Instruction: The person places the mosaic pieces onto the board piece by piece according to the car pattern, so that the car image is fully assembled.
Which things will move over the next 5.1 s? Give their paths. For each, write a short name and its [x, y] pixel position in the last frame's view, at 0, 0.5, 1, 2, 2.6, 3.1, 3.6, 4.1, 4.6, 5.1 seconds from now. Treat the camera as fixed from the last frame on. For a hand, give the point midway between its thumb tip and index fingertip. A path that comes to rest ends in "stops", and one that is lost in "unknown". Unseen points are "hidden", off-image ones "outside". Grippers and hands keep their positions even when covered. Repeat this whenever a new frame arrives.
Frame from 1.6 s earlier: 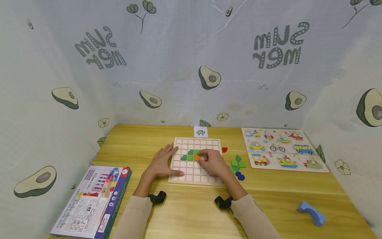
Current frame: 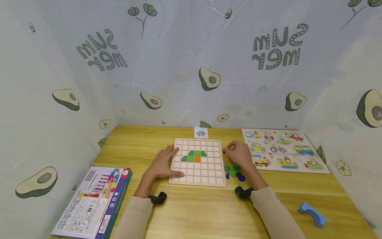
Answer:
red quarter-circle tile: [225, 151] [226, 152] [228, 156] [220, 153] [207, 157] [204, 159] stops
right hand: [233, 150] [235, 154] [235, 157] [227, 155] [214, 159] [211, 160] [211, 160] [227, 155] [241, 158] [246, 161]

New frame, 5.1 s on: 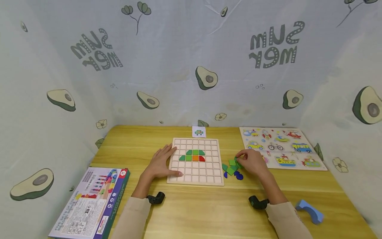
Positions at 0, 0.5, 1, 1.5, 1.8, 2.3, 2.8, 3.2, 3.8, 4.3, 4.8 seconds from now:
dark green quarter-circle tile: [236, 159] [233, 156] [232, 155] [230, 155] [230, 155] [230, 155] [230, 155] [223, 155] [212, 157] [209, 158] [208, 159]
right hand: [244, 159] [241, 155] [239, 156] [239, 156] [238, 155] [236, 155] [237, 156] [230, 157] [219, 159] [216, 160] [216, 160]

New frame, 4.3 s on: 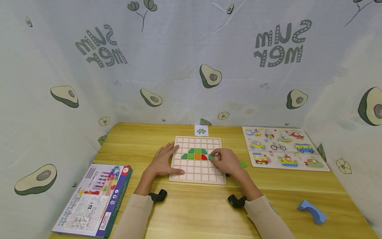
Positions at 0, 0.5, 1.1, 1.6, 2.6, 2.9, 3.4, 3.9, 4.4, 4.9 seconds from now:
right hand: [218, 159] [218, 159] [231, 159] [244, 161] [244, 168] stops

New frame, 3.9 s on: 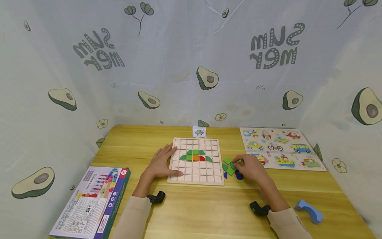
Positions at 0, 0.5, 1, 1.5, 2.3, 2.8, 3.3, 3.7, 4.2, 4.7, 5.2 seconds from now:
dark green quarter-circle tile: [233, 165] [233, 166] [232, 164] [233, 164] [226, 157] [208, 159] [192, 161] [183, 163] stops
right hand: [240, 166] [242, 168] [241, 166] [241, 167] [234, 160] [216, 162] [199, 163] [191, 165] [189, 164] [190, 164] [202, 162]

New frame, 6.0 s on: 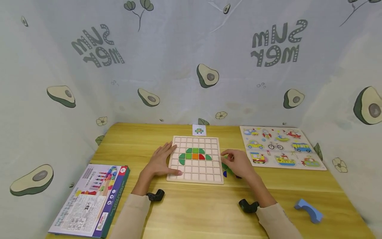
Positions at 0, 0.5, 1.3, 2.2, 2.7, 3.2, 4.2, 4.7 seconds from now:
light green square tile: [226, 159] [226, 159] [227, 159] [215, 155] [196, 159] [191, 162] stops
right hand: [229, 158] [235, 160] [237, 161] [224, 157] [206, 161] [199, 163] [197, 163] [216, 161]

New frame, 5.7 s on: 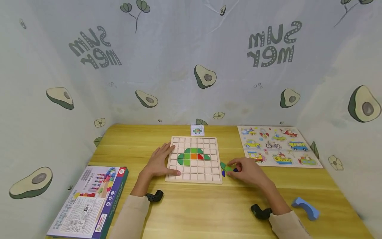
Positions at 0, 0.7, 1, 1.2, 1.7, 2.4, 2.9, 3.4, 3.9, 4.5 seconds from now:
light green square tile: [229, 169] [228, 169] [228, 168] [227, 166] [216, 161] [198, 161] [194, 162] stops
right hand: [235, 171] [237, 171] [237, 170] [236, 168] [224, 163] [206, 163] [202, 164] [201, 164] [210, 162] [233, 161]

